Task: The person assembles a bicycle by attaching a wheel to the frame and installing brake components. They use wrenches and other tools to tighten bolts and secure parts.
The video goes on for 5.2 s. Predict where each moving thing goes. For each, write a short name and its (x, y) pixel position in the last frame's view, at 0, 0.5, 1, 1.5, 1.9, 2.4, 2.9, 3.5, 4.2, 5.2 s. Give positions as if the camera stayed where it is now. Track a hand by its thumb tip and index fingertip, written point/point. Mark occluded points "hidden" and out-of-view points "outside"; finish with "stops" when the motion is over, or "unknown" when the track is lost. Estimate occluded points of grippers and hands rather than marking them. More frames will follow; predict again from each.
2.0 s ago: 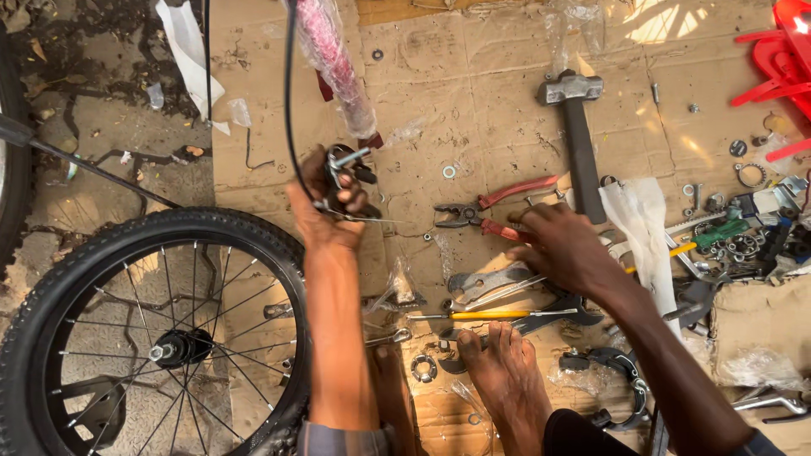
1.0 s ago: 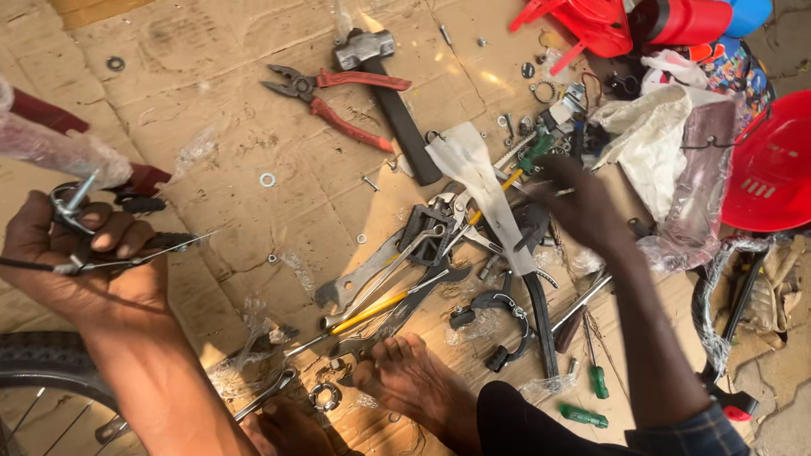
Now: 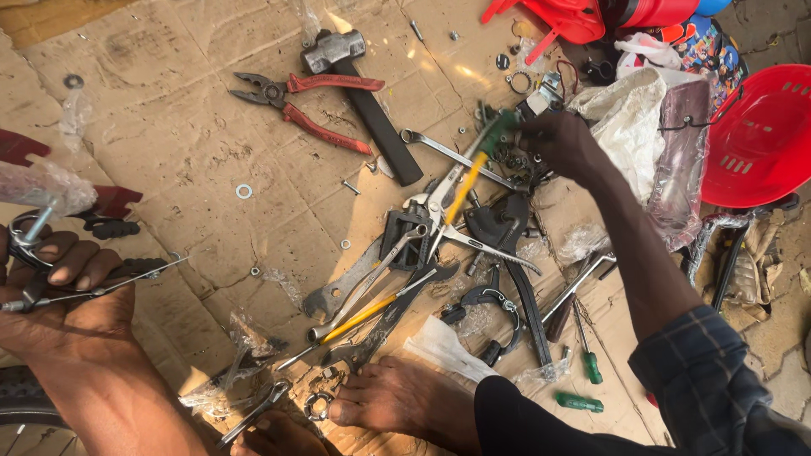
black brake caliper with cable attached: (48, 257) (52, 262) (46, 269) (153, 245) (238, 233) (243, 236) (270, 222) (226, 216) (159, 200) (154, 231)
green-handled screwdriver with yellow shaft: (475, 167) (414, 152) stops
white woven bag: (627, 127) (627, 127) (627, 127) (627, 127) (627, 127) (627, 127) (627, 127) (627, 127) (652, 110) (638, 108)
left hand: outside/(29, 261) (2, 265)/(33, 265) (4, 259)/(33, 261) (117, 211)/(148, 213) (215, 194)/(231, 209) (213, 189)/(251, 200) (237, 184)/(277, 191) (171, 189)/(225, 171) (129, 188)/(160, 194) (96, 198)/(140, 199)
right hand: (527, 147)/(514, 129) (557, 146)/(556, 137) (544, 147)/(539, 137) (498, 139)/(507, 138) (272, 200)/(265, 179) (267, 216)/(251, 190) (282, 209)/(280, 193) (512, 131)/(519, 105) (672, 113)/(696, 97) (578, 234)/(570, 229)

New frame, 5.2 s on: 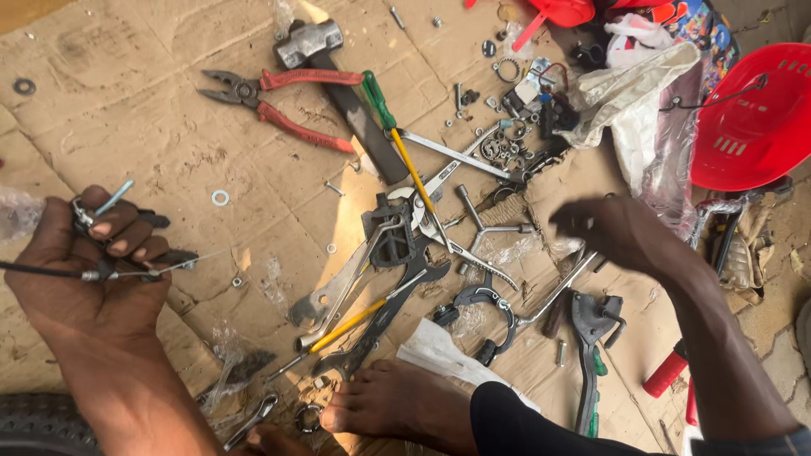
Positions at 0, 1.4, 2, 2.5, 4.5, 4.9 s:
black brake caliper with cable attached: (112, 241) (107, 238) (89, 231) (94, 231) hidden hidden
white woven bag: (627, 101) (627, 101) (672, 107) (629, 92) (614, 80) (614, 80)
black cable cutter: (590, 339) (590, 339) (590, 339) (590, 339) (590, 339) (586, 313)
silver metal clamp bracket: (523, 95) (501, 68) (466, 18) stops
left hand: (41, 206)/(93, 206) (42, 197)/(92, 207) (27, 197)/(76, 198) (39, 197)/(80, 197) unknown
right hand: (568, 227)/(559, 223) (521, 107)/(523, 89) (701, 90)/(711, 76) (683, 92)/(684, 64) (614, 301)/(620, 279) (605, 303)/(609, 276)

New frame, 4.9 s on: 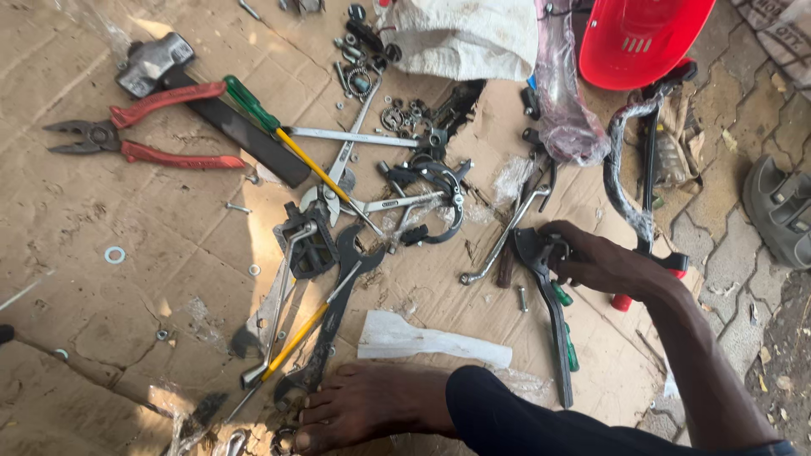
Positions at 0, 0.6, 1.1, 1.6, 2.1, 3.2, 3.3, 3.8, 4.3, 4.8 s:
red-handled pliers: (137, 133) (137, 133) (137, 133) (137, 133) (137, 133) (137, 133) (137, 133) (137, 133) (124, 169) (55, 119)
green-handled screwdriver with yellow shaft: (291, 143) (291, 143) (291, 143) (291, 143) (291, 143) (291, 143) (291, 143) (259, 144) (216, 110) (142, 160)
white woven bag: (463, 38) (463, 38) (463, 38) (463, 38) outside hidden hidden hidden hidden hidden
black-handled hammer: (209, 104) (209, 104) (209, 104) (209, 104) (209, 104) (209, 104) (209, 104) (209, 104) (204, 131) (79, 175)
large silver ring spanner: (355, 138) (355, 138) (355, 138) (355, 138) (355, 138) (355, 138) (350, 164) (310, 133) (198, 188) (82, 246)
black bicycle pedal: (307, 243) (307, 243) (307, 243) (307, 243) (307, 243) (307, 243) (307, 243) (307, 243) (307, 243) (247, 259)
plastic-wrapped maroon mudguard: (561, 89) (598, 70) (648, 9) (571, 64) stops
black cable cutter: (542, 272) (539, 303) stops
right hand: (555, 258)/(554, 228) outside/(311, 455) outside/(322, 452) (334, 410)/(320, 400) (347, 417)/(331, 402) (422, 158)/(413, 132) (410, 172)/(398, 145) (344, 151)/(357, 142) (215, 205)/(229, 168) (275, 330)/(250, 277)

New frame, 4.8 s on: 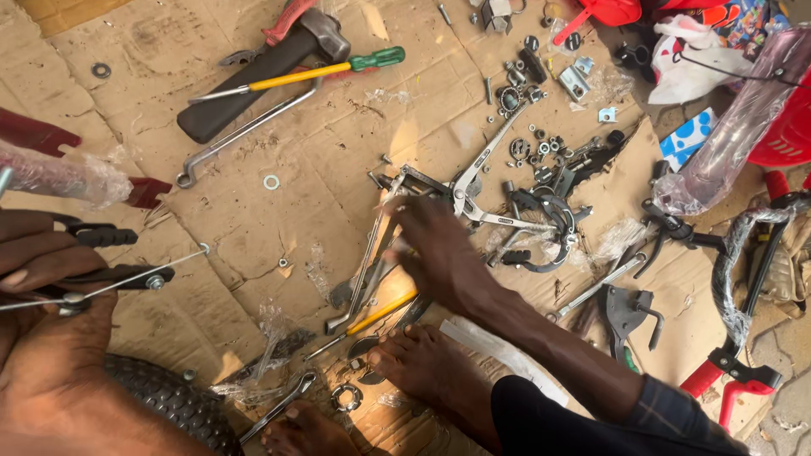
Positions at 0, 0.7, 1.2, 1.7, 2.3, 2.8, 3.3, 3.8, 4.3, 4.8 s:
black brake caliper with cable attached: (57, 266) (29, 274) (61, 276) (92, 264) (91, 263) (98, 265) (106, 266) (84, 271) (72, 279) (76, 280)
black bicycle pedal: (376, 206) (301, 180) (486, 50) (462, 60) stops
black horseshoe brake caliper without cable: (545, 228) (545, 228) (545, 228) (538, 239) (236, 207) stops
left hand: outside outside outside (30, 267)/(38, 262) (32, 272)/(38, 262) unknown
right hand: (381, 259)/(382, 204) (326, 214)/(302, 149) (520, 108)/(543, 50) (551, 229)/(547, 218) (420, 192)/(420, 168) (618, 173)/(621, 164) (566, 191)/(605, 155) (568, 176)/(598, 144) (567, 179)/(586, 159) (582, 155)/(578, 128)

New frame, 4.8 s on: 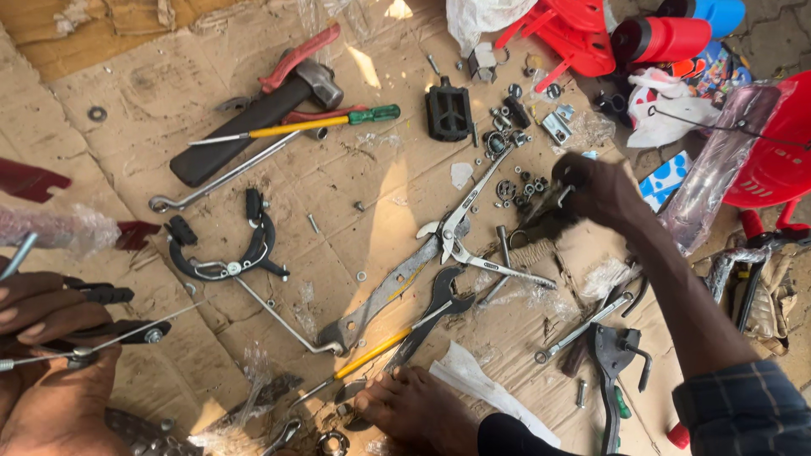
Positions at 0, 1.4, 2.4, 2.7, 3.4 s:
black brake caliper with cable attached: (70, 323) outside outside outside (91, 300)
left hand: outside outside outside outside (17, 284)/(17, 300)
right hand: (563, 203)/(559, 177) (557, 208)/(559, 196) (526, 220)/(549, 219) (531, 228)/(550, 227) (558, 199)/(573, 192)

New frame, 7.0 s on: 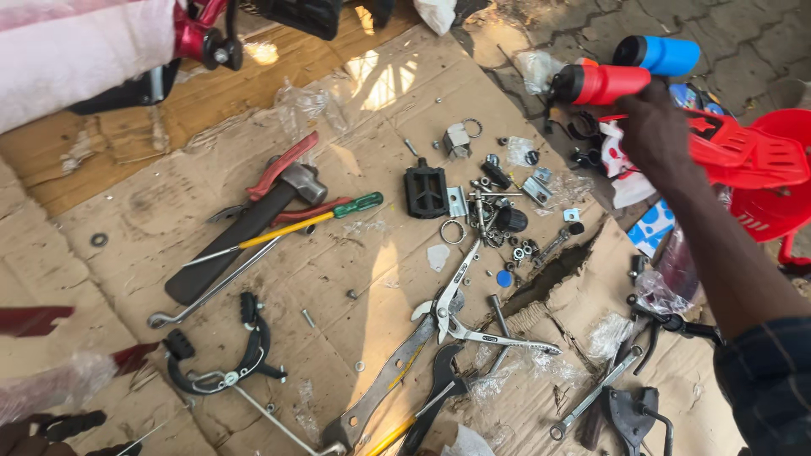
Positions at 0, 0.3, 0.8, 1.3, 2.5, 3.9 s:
black brake caliper with cable attached: hidden outside (162, 438) (234, 399) (276, 346) (170, 311)
red plastic bicycle carrier: (735, 152) hidden hidden hidden hidden (587, 161)
right hand: (625, 130)/(628, 111) (482, 233)/(471, 218) (381, 298)/(368, 281) (337, 231)/(326, 239) (121, 299)/(129, 312) (394, 323)/(390, 312)

